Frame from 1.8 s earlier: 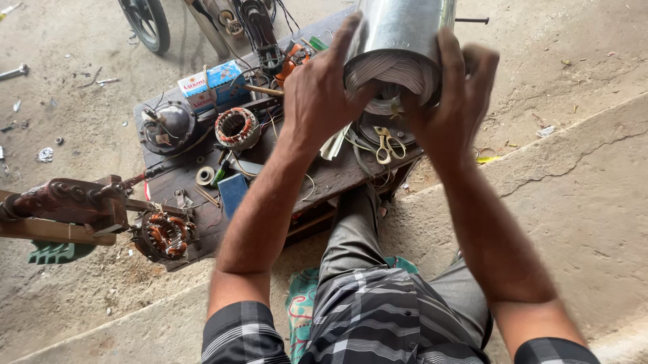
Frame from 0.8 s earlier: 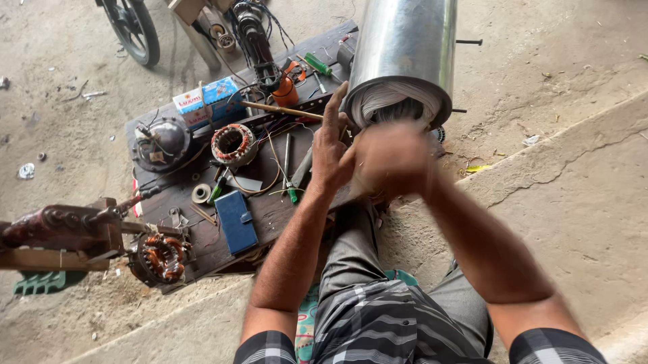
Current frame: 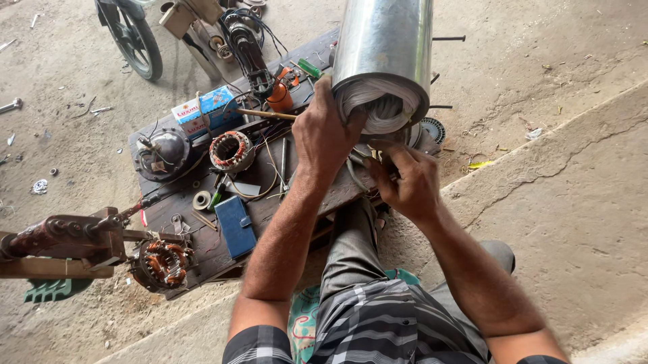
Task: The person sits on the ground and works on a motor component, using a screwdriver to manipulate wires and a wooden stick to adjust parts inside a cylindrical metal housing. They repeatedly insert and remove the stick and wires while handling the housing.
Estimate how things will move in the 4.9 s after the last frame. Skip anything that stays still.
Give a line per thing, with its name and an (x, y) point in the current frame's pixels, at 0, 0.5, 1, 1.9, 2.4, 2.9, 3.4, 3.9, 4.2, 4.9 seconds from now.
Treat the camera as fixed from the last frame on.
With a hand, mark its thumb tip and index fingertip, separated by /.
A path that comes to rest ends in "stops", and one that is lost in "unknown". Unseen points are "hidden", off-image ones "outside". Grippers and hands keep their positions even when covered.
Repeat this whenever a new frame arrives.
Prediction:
cylindrical metal motor housing with white windings: (384, 63) (386, 75) (386, 75) (386, 75) (386, 75) (386, 75) (386, 75) (401, 69) stops
green-handled screwdriver: (282, 186) (282, 186) (282, 186) (278, 163) (381, 175) (408, 183) (446, 190) (423, 173) (424, 172) (431, 165)
left hand: (361, 107)/(327, 74) (326, 148)/(326, 142) (329, 190)/(322, 185) (267, 156)/(265, 157) (320, 168)/(325, 168) (352, 159)/(358, 160) (369, 143)/(346, 126) (387, 146)/(368, 121) (396, 151)/(370, 128) (396, 150)/(370, 126)
right hand: (368, 160)/(373, 144) (386, 187)/(390, 184) (391, 209)/(391, 204) (372, 228)/(373, 223) (375, 207)/(371, 185) (404, 203)/(404, 189) (441, 206)/(458, 196) (421, 185)/(440, 178) (418, 186)/(436, 184) (422, 179)/(439, 182)

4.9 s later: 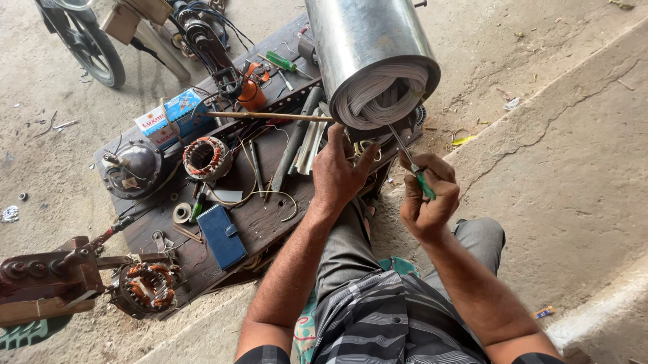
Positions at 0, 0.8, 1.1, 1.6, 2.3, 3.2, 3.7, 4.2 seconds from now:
green-handled screwdriver: (415, 168) (434, 150) (429, 152) (397, 152) (389, 154) stops
pale yellow binding string: hidden hidden hidden hidden (381, 200) (403, 214) (413, 198) (403, 194)
left hand: (378, 145)/(348, 123) (376, 149)/(347, 129) (376, 149)/(346, 126) (370, 151)/(341, 127) (348, 153)/(376, 132) (351, 177)/(353, 167) (420, 202)/(410, 182) (399, 206)/(396, 185)
right hand: (408, 176)/(426, 178) (432, 152)/(444, 148) (428, 159)/(437, 155) (393, 158)/(399, 153) (392, 212)/(390, 211) (476, 190)/(461, 196) (447, 260)/(437, 144) (411, 193)/(409, 185)

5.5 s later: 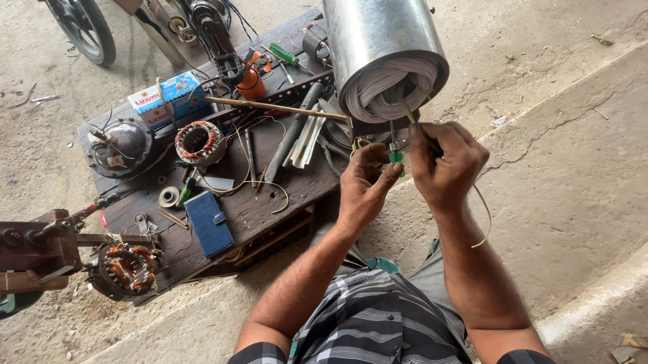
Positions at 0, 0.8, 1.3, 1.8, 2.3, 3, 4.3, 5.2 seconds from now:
green-handled screwdriver: (394, 148) (396, 146) (394, 150) (397, 152) (385, 164) (394, 230) (260, 188) (260, 188)
pale yellow binding string: (480, 197) (474, 178) (472, 179) (467, 188) (419, 103) (398, 131) (429, 127) (400, 153)
left hand: (399, 170)/(386, 149) (403, 164)/(403, 144) (402, 163)/(405, 142) (406, 165)/(403, 140) (401, 186)/(403, 161) (418, 209)/(408, 230) (402, 156)/(404, 146) (393, 182)/(390, 160)
right hand: (417, 127)/(422, 132) (408, 108)/(413, 114) (399, 99)/(408, 95) (399, 90)/(411, 99) (415, 112)/(414, 100) (408, 106)/(405, 89) (450, 150)/(452, 143) (428, 149)/(408, 152)

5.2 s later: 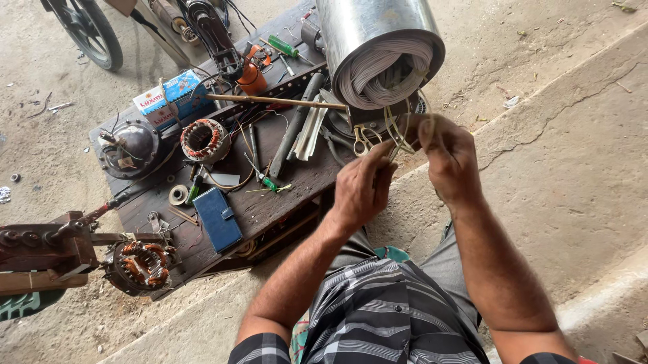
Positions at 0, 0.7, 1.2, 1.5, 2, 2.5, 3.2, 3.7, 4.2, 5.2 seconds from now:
pale yellow binding string: (398, 133) (398, 136) (387, 135) (384, 135) (382, 135) (391, 149) (406, 105) (408, 109) (404, 108) (392, 136)
left hand: (394, 164)/(388, 142) (399, 231)/(408, 226) (425, 202)/(425, 190) (423, 190)/(420, 186) (414, 187)/(411, 185) (431, 200)/(427, 193) (445, 153)/(445, 149) unknown
right hand: (426, 127)/(407, 132) (458, 154)/(436, 172) (393, 111)/(390, 114) (394, 96)/(399, 97) (390, 74)/(408, 76) (400, 71)/(413, 83) (398, 103)/(410, 111) (412, 119)/(405, 136) (404, 124)/(402, 138) (394, 94)/(399, 107)

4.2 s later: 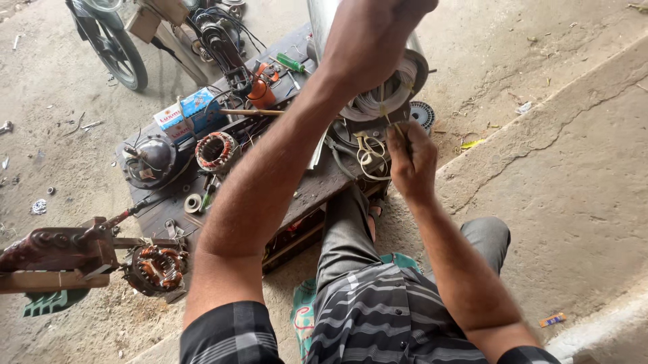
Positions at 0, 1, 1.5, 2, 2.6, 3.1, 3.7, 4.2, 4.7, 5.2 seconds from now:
pale yellow binding string: (387, 116) (376, 145) (377, 145) (380, 148) (376, 149) (385, 142) (382, 146) (380, 144) (384, 116) (381, 127)
left hand: outside/(426, 7) (421, 197)/(419, 199) (374, 204)/(388, 209) (370, 197)/(383, 205) (347, 188)/(377, 186) (379, 162)/(382, 141) (367, 168)/(375, 165) (367, 155)/(383, 156) (327, 145)/(351, 135) (307, 150)/(313, 142)
right hand: (392, 132)/(392, 145) (381, 103)/(387, 115) (394, 161)/(389, 149) (388, 178)/(380, 163) (392, 166)/(383, 175) (400, 157)/(392, 171) (396, 169)/(388, 163) (394, 152)/(401, 159) (412, 115)/(430, 124) (415, 169)/(412, 164)

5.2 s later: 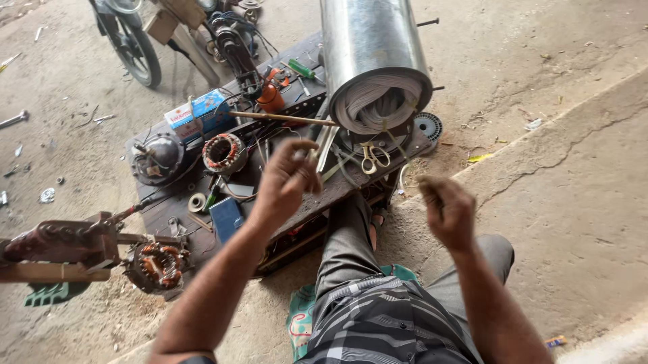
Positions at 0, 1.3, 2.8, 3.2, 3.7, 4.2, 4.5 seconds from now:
pale yellow binding string: (391, 140) (391, 139) (390, 128) (398, 122) (378, 149) stops
left hand: (319, 158)/(325, 150) (382, 170)/(389, 148) (366, 162)/(364, 157) (360, 165)/(361, 155) (322, 150)/(319, 142) (357, 196)/(344, 164) (338, 175)/(307, 137)
right hand: (423, 182)/(420, 177) (404, 166)/(401, 157) (430, 130)/(473, 133) (447, 120)/(493, 122) (436, 148)/(430, 153) (375, 168)/(377, 162) (380, 171)/(385, 160)

